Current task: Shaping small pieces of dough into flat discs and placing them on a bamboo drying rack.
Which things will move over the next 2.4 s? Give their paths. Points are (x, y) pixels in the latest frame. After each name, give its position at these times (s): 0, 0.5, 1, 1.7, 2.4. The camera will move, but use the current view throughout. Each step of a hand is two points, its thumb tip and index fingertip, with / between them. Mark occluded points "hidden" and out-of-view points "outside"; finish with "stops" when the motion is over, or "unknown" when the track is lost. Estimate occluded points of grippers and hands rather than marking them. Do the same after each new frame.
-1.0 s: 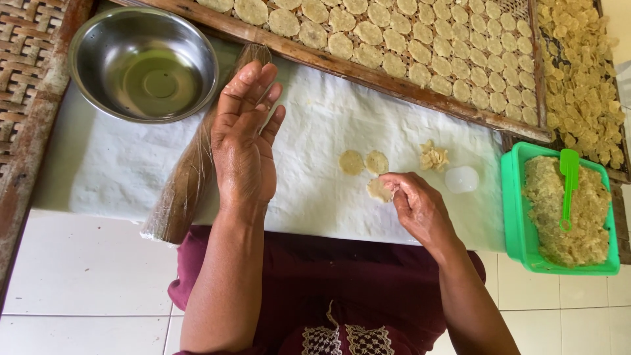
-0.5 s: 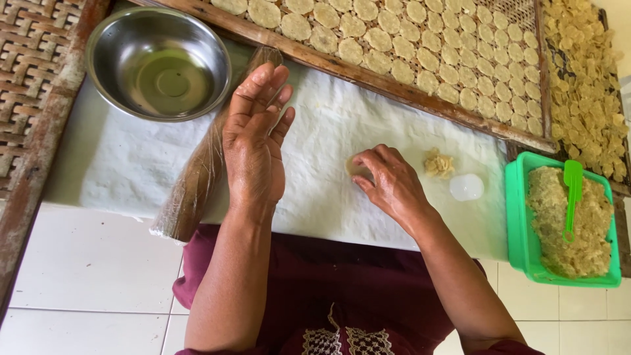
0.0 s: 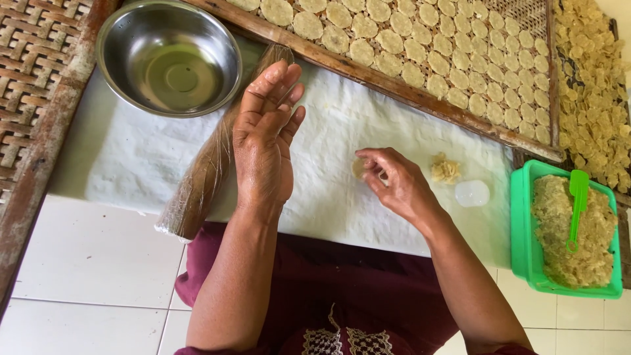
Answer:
flat round dough disc: (362, 169) (365, 169) (370, 163) (375, 130) (365, 144)
left hand: (285, 109)/(280, 68) (287, 110)/(282, 68) (288, 113)/(283, 70) (311, 113)/(337, 101) (325, 115)/(346, 103)
right hand: (367, 177)/(358, 154) (376, 168)/(363, 145) (373, 169)/(370, 138) (411, 139)/(404, 106) (375, 139)/(371, 110)

